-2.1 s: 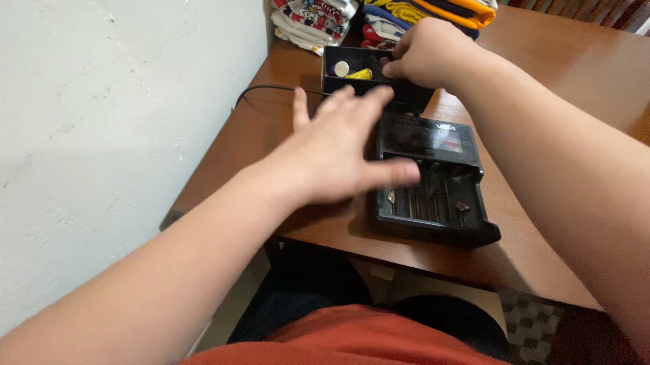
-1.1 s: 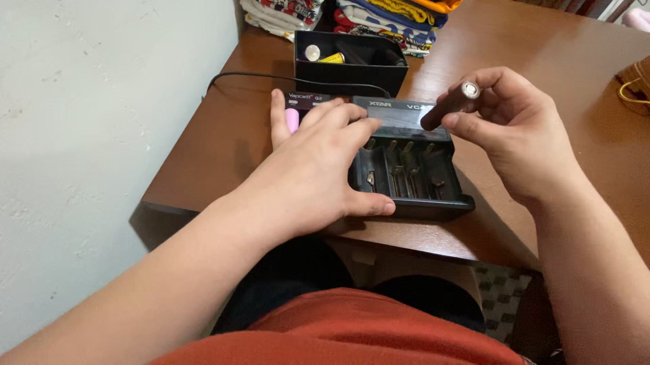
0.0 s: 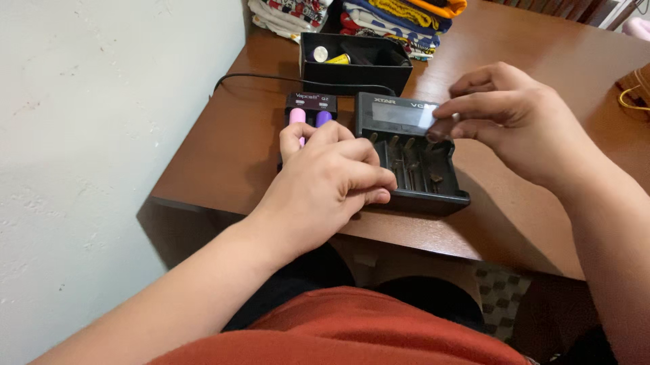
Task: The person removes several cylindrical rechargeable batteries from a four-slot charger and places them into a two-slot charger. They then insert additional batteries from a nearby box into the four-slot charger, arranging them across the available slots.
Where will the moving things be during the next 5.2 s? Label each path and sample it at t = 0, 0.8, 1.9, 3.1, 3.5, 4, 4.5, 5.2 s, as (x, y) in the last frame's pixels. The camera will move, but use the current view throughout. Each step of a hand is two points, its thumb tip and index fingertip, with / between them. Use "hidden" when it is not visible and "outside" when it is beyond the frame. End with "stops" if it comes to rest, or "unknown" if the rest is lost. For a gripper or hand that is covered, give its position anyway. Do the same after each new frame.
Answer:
black four-slot charger: (408, 152) (408, 152) (410, 150) (388, 166) (387, 157) (389, 161) (393, 161) (381, 161)
two-slot charger with pink and purple batteries: (310, 122) (310, 122) (310, 122) (313, 124) (312, 121) (294, 114) (286, 119) (286, 119)
brown battery: (443, 127) (415, 134) (417, 154) (393, 170) (390, 160) (386, 159) (393, 158) (377, 172)
left hand: (387, 198)/(388, 192) (386, 199)/(386, 189) (387, 195)/(376, 197) (340, 180)/(342, 176) (327, 182)/(313, 130) (291, 135)/(258, 52) (420, 230)/(330, 110) (408, 236)/(315, 118)
right hand: (455, 130)/(441, 118) (418, 108)/(426, 103) (414, 125)/(425, 130) (418, 167)/(396, 152) (410, 166)/(390, 145) (404, 165)/(385, 144) (412, 164)/(389, 144) (410, 167)/(382, 153)

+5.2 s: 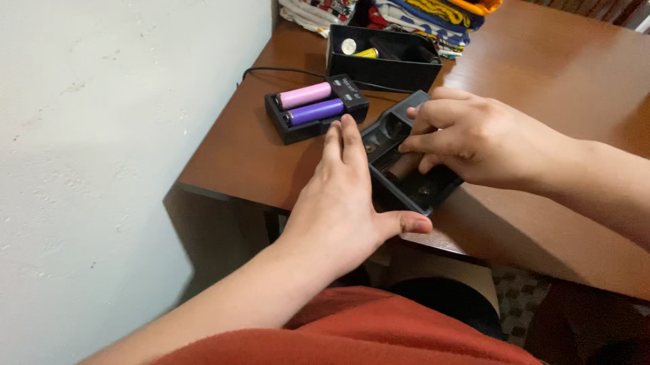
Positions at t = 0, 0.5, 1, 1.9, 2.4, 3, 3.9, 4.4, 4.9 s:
left hand: (434, 230)/(343, 108) (431, 226)/(334, 111) (428, 229)/(330, 120) (430, 229)/(333, 114) (362, 83)/(352, 48) (394, 186)/(376, 131) (380, 177)/(380, 154) (367, 73)/(367, 63) (394, 102)/(373, 43)
right hand: (437, 161)/(409, 146) (425, 167)/(406, 147) (423, 162)/(408, 141) (433, 162)/(420, 149) (473, 45)/(475, 41) (426, 176)/(407, 155) (451, 153)/(450, 128) (520, 49)/(508, 68) (426, 51)/(439, 45)

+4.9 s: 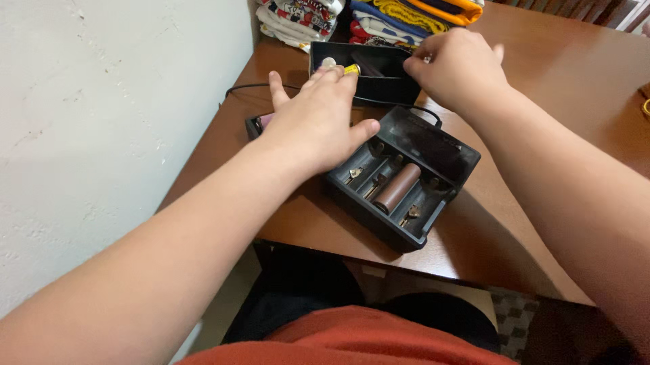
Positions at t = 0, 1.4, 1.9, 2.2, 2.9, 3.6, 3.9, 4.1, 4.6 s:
black battery: hidden (447, 51) (407, 116) (410, 118) (468, 72) (422, 129) (399, 157) (386, 165) (383, 171)
left hand: (375, 123)/(352, 67) (401, 218)/(346, 126) (409, 245)/(333, 131) (409, 246)/(334, 133) (409, 247)/(338, 132) (408, 242)/(339, 132) (407, 245)/(337, 134) (411, 246)/(332, 133) (410, 244)/(319, 142)
right hand: (408, 68)/(421, 61) (435, 70)/(462, 9) (412, 120)/(417, 89) (406, 131)/(410, 95) (486, 65)/(474, 70) (427, 147)/(410, 118) (429, 157)/(391, 147) (424, 165)/(373, 158) (405, 167)/(382, 153)

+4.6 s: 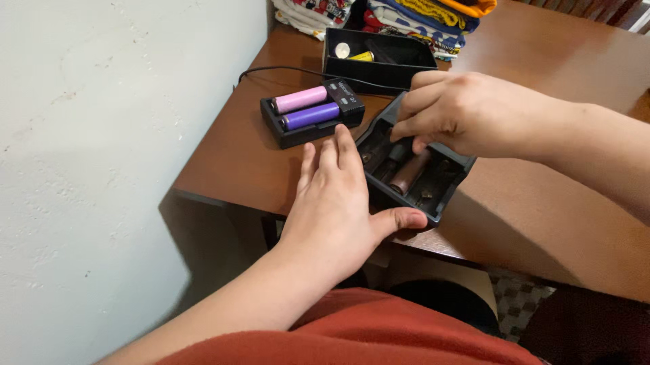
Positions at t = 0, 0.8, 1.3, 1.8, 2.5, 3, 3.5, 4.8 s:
black four-slot charger: (416, 160) (412, 160) (405, 154) (406, 158) (402, 155) (409, 156) stops
black battery: (398, 152) (390, 155) (380, 147) (389, 145) (372, 149) (386, 147) (378, 149) (380, 150)
left hand: (425, 223)/(336, 120) (417, 218)/(333, 124) (410, 226)/(321, 111) (408, 235)/(329, 113) (404, 229)/(330, 110) (407, 229)/(324, 109) (399, 236)/(330, 115) (401, 238)/(329, 108)
right hand: (420, 149)/(399, 134) (409, 158)/(389, 143) (395, 150)/(378, 132) (404, 146)/(386, 130) (393, 149)/(374, 138) (409, 150)/(386, 123) (402, 144)/(385, 132) (412, 153)/(385, 138)

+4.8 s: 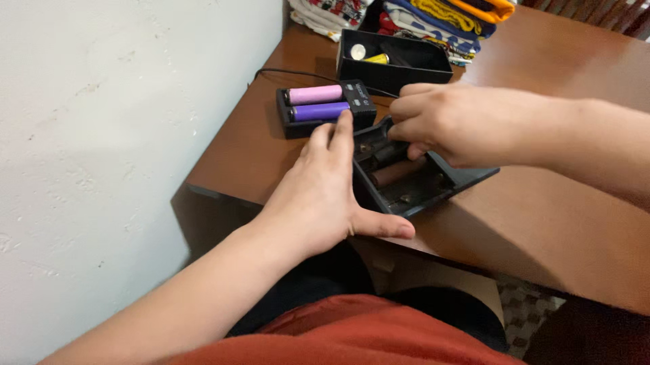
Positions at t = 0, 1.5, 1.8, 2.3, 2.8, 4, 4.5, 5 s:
right hand: (423, 157)/(396, 140) (404, 158)/(386, 139) (411, 155)/(390, 142) (407, 153)/(392, 139) (406, 152)/(396, 138) (426, 164)/(405, 134) (414, 152)/(389, 137) (412, 151)/(390, 137)

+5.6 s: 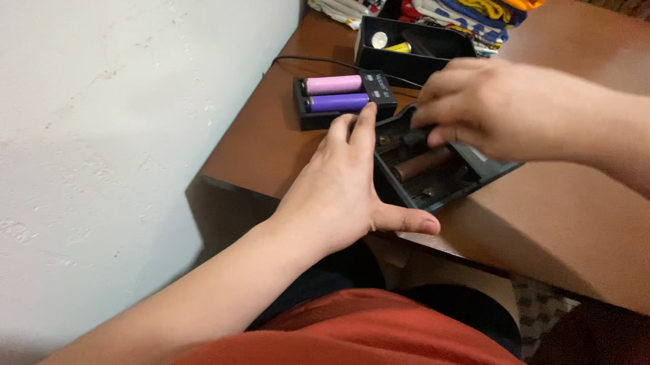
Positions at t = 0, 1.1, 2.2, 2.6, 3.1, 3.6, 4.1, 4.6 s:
black battery: (416, 139) (405, 145) (401, 148) (405, 146) (401, 150) (397, 149) (408, 144) (405, 143)
left hand: (435, 235)/(362, 99) (436, 235)/(356, 101) (436, 237)/(356, 100) (436, 236)/(355, 102) (433, 238)/(358, 102) (425, 235)/(365, 102) (438, 241)/(342, 107) (430, 244)/(343, 103)
right hand: (431, 142)/(417, 119) (392, 104)/(410, 123) (426, 144)/(401, 133) (427, 153)/(404, 130) (430, 155)/(409, 132) (415, 147)/(397, 134) (431, 149)/(410, 125) (441, 140)/(407, 120)

